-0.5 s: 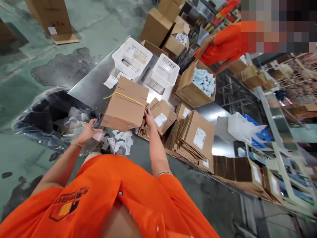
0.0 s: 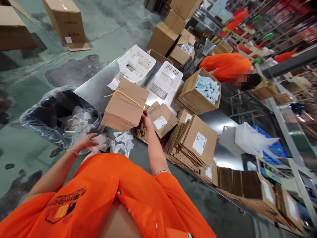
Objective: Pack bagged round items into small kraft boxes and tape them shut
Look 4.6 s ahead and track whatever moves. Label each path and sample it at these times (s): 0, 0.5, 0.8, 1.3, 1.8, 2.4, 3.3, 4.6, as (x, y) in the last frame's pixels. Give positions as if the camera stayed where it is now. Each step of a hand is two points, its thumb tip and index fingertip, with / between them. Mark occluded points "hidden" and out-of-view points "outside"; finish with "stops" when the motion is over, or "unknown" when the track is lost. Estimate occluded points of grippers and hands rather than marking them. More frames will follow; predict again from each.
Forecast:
yellow plastic strap: (129, 98) (152, 106) (88, 55) (84, 93) (81, 113) (80, 126) stops
strip of shipping labels: (100, 141) (99, 144) (101, 143) (95, 131) (100, 129) (112, 134) (121, 119) (117, 124)
left hand: (98, 143)/(98, 136) (101, 143)/(102, 142) (100, 146)/(104, 140) (96, 135)/(98, 128) (100, 118)/(99, 115) (116, 133)/(114, 125) (120, 126)/(120, 124) (119, 128)/(118, 121)
right hand: (139, 110)/(143, 113) (158, 95)/(158, 100) (79, 94)/(79, 99) (92, 117)/(92, 117) (101, 131)/(102, 124) (112, 129)/(110, 129) (135, 97)/(135, 99) unknown

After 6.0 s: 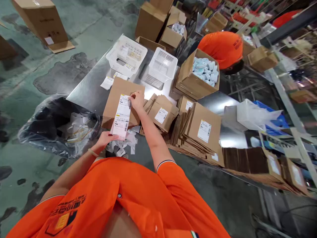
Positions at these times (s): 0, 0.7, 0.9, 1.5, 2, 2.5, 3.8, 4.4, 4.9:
strip of shipping labels: (120, 122) (122, 131) (123, 134) (115, 142) (118, 131) (107, 134) (112, 138) (120, 126) (112, 136)
flat kraft box: (123, 101) (143, 105) (164, 112) (164, 115) (164, 115) (164, 115) hidden hidden hidden
right hand: (130, 95)/(131, 94) (159, 115)/(158, 113) (169, 120)/(174, 118) (113, 130)/(116, 131) (126, 119)/(123, 121) (122, 101)/(128, 90) (112, 134)/(113, 130) (127, 112)/(127, 115) (116, 103)/(122, 93)

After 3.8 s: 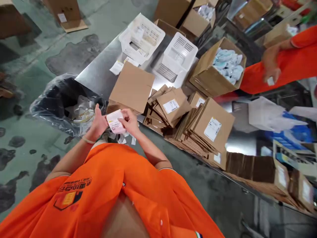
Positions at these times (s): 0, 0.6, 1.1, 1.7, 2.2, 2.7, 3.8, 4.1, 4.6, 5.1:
strip of shipping labels: (115, 122) (125, 111) (115, 121) (120, 115) (128, 119) (117, 120) (111, 113) (113, 109) (122, 119) (118, 119)
flat kraft box: (132, 87) (132, 87) (132, 87) (132, 86) (172, 104) (172, 105) (172, 105) (172, 105) hidden hidden
flat kraft box: hidden hidden hidden hidden (132, 88) (132, 88) (132, 88) (131, 88) (169, 101) (169, 105)
left hand: (108, 107)/(111, 108) (125, 122)/(124, 118) (111, 115)/(111, 117) (115, 104)/(110, 92) (127, 122)/(127, 113) (118, 114)/(115, 107) (110, 108)/(109, 105) (113, 103)/(110, 93) (125, 116)/(125, 112) (108, 107)/(108, 104)
right hand: (116, 118)/(117, 114) (134, 98)/(133, 101) (124, 88)/(131, 78) (141, 98)/(148, 96) (168, 111)/(172, 109) (119, 114)/(122, 115) (121, 91)/(128, 82) (141, 96)/(148, 93) (174, 109)/(178, 109) (118, 116)/(121, 115)

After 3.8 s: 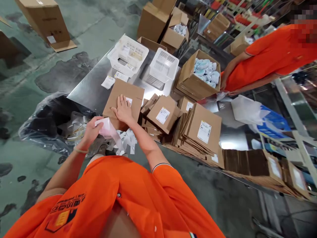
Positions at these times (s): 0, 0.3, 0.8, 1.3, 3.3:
strip of shipping labels: (107, 128) (108, 124) (118, 133) (114, 133) (102, 137)
flat kraft box: (124, 102) (124, 102) (161, 110) (162, 114) (162, 114)
left hand: (105, 124)/(104, 120) (108, 118)/(104, 108) (121, 130)/(120, 126) (103, 123)/(103, 119) (102, 136)/(98, 141)
right hand: (114, 105)/(120, 96) (135, 107)/(141, 104) (167, 117)/(170, 116) (114, 131)/(117, 128) (124, 99)/(132, 90)

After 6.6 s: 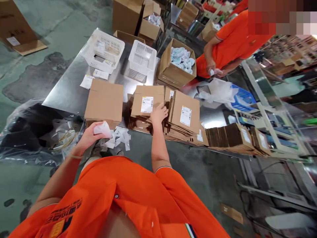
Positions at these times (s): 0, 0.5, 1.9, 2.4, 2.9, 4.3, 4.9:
strip of shipping labels: (103, 130) (98, 138) (99, 129) (105, 128) (101, 136) (94, 127) (99, 127)
flat kraft box: (105, 100) (105, 100) (106, 100) (148, 101) (148, 102) (148, 102) hidden
flat kraft box: hidden hidden hidden (105, 101) (105, 101) (107, 102) (147, 101)
left hand: (106, 133)/(104, 126) (82, 125)/(84, 122) (93, 120)/(90, 113) (106, 132)/(103, 122) (97, 131)/(95, 124) (92, 121)/(91, 114) (97, 126)/(92, 117)
right hand: (152, 106)/(158, 103) (99, 133)/(100, 129) (119, 105)/(123, 104) (135, 111)/(136, 109) (98, 127)/(101, 127) (116, 104)/(121, 102) (108, 131)/(110, 130)

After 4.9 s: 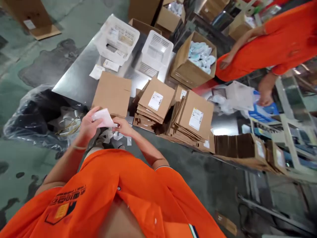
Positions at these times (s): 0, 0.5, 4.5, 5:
strip of shipping labels: (104, 119) (105, 129) (100, 121) (105, 124)
flat kraft box: hidden hidden (113, 95) (159, 97)
left hand: (102, 118)/(98, 108) (106, 127)/(102, 117) (99, 114)/(98, 107) (107, 125)/(104, 115)
right hand: (113, 125)/(114, 124) (102, 119)/(104, 119) (125, 104)/(127, 104) (134, 111)/(138, 107)

